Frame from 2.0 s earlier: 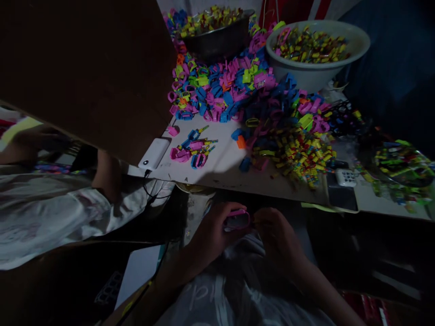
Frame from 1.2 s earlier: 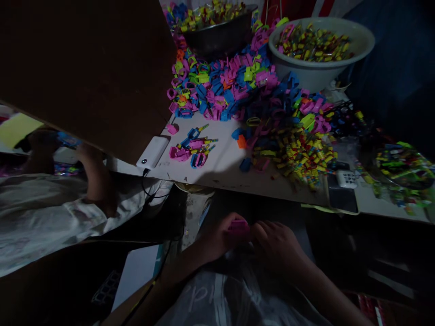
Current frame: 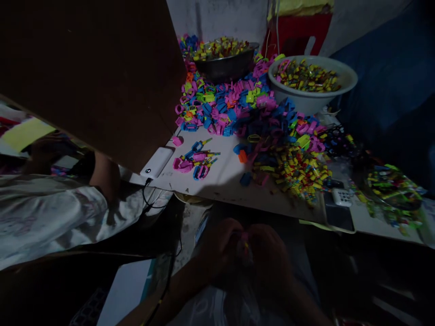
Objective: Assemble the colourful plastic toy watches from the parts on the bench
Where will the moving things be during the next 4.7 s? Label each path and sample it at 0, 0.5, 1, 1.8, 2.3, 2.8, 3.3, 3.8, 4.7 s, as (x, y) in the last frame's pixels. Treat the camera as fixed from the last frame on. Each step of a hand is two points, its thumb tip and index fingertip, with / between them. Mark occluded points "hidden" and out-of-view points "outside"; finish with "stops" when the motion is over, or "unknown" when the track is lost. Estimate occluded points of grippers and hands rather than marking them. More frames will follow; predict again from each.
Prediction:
pink plastic watch case: (243, 244) (212, 173) stops
blue plastic watch case: (245, 179) (245, 179) (245, 179) (244, 201) (245, 214) (246, 212) (248, 215) (244, 214) hidden
small yellow toy insert: (247, 246) (219, 170) hidden hidden hidden hidden hidden hidden hidden
left hand: (239, 236)/(242, 235) (213, 171)/(214, 168) (233, 171)/(233, 162) (254, 215)/(247, 194) (264, 232)/(242, 207) (260, 227)/(243, 206) (263, 229)/(246, 207) (257, 220)/(246, 208) (255, 182)/(257, 176)
right hand: (253, 238)/(245, 237) (277, 191)/(273, 189) (274, 197)/(269, 194) (265, 218)/(263, 211) (267, 227)/(266, 223) (265, 228)/(261, 223) (268, 229)/(267, 224) (261, 230)/(256, 231) (286, 196)/(289, 192)

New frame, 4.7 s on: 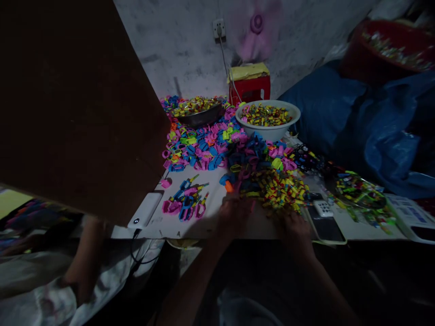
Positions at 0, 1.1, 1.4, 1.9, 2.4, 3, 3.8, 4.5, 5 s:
pink plastic watch case: hidden (231, 203) (235, 219) (240, 235) (241, 260) (241, 263) (218, 226) hidden hidden
orange plastic watch case: (229, 187) (229, 187) (229, 187) (229, 187) (229, 187) (229, 187) (229, 187) (228, 186) (233, 246)
small yellow toy insert: hidden (259, 213) hidden hidden hidden hidden (229, 221) hidden hidden
left hand: (245, 212)/(246, 205) (232, 209)/(234, 210) (239, 228)/(236, 209) (234, 228)/(239, 224) (265, 284)/(259, 243) (257, 274)/(254, 241) (229, 227)/(226, 218) (233, 187)/(230, 189) (245, 256)/(243, 234)
right hand: (277, 219)/(280, 215) (253, 213)/(252, 209) (253, 215)/(251, 208) (249, 256)/(245, 237) (265, 254)/(263, 249) (264, 266)/(257, 262) (263, 232)/(260, 221) (260, 233)/(255, 230) (251, 246)/(248, 240)

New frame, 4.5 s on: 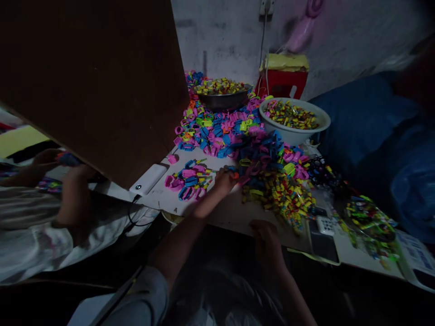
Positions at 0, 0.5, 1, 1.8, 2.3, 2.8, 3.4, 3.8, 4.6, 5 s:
orange plastic watch case: (235, 177) (233, 236) (234, 248) (230, 258) (200, 192) (184, 176) stops
blue plastic watch case: (232, 171) (232, 171) (232, 171) (232, 171) (232, 171) (233, 170) (237, 229) (241, 240) (235, 241) (204, 185)
small yellow toy insert: hidden (253, 239) (252, 242) (220, 201) (208, 187) hidden hidden hidden hidden hidden
left hand: (238, 179)/(235, 180) (242, 249)/(243, 227) (247, 262)/(243, 226) (245, 271)/(241, 232) (205, 194)/(204, 184) (232, 169)/(231, 166) (246, 243)/(246, 221) (252, 252)/(250, 230) (247, 250)/(244, 225) (209, 190)/(207, 179)
right hand: (256, 230)/(251, 226) (247, 241)/(246, 234) (261, 256)/(257, 249) (247, 271)/(245, 272) (278, 225)/(282, 220) (271, 224)/(267, 221) (256, 240)/(252, 234) (260, 248)/(258, 241) (249, 256)/(246, 257) (270, 220)/(269, 211)

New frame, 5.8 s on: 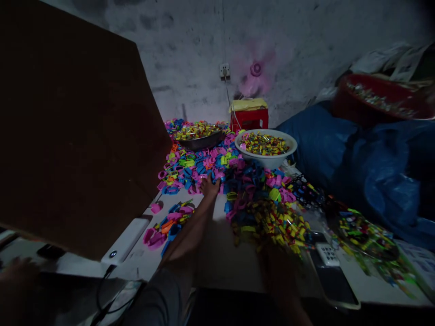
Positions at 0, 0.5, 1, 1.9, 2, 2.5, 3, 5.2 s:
pink plastic watch case: hidden hidden (224, 207) outside outside outside outside hidden
left hand: (221, 179)/(213, 175) (228, 202)/(227, 198) (228, 212)/(228, 217) outside/(242, 290) outside/(246, 298) outside/(253, 315) outside/(254, 311) (214, 220)/(212, 215)
right hand: (264, 254)/(260, 249) (267, 255)/(262, 247) (267, 256)/(263, 247) outside/(259, 322) outside outside outside unknown

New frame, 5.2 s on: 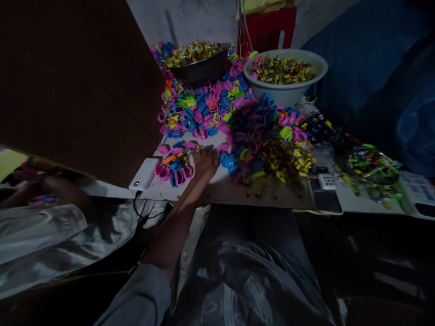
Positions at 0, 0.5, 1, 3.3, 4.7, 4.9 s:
blue plastic watch case: (224, 158) (214, 159) (238, 201) hidden (199, 170) (199, 170)
left hand: (219, 156)/(216, 153) (219, 164)/(215, 169) (247, 214)/(238, 199) (229, 180)/(226, 171) (241, 200)/(240, 198) (246, 210)/(238, 191)

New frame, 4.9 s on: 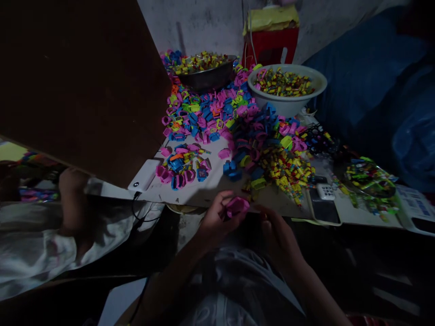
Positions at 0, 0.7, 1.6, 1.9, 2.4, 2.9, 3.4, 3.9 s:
pink plastic watch case: (237, 206) (238, 219) hidden hidden hidden hidden hidden hidden
blue plastic watch case: (235, 174) (235, 174) (235, 174) (235, 175) (245, 209) (244, 216) (244, 219) (242, 218)
small yellow toy insert: hidden hidden hidden (264, 201) (252, 217) (268, 219) (265, 218) (262, 218)
left hand: (247, 216)/(239, 197) (249, 227)/(245, 209) (220, 170)/(215, 161) (235, 177)/(234, 173) (247, 221)/(245, 205) (259, 225)/(248, 201) (259, 228)/(252, 204) (255, 228)/(250, 203)
right hand: (262, 222)/(255, 210) (257, 228)/(252, 222) (273, 197)/(276, 199) (269, 205)/(266, 200) (252, 220)/(249, 219) (269, 225)/(266, 217) (265, 226)/(263, 221) (262, 225)/(260, 223)

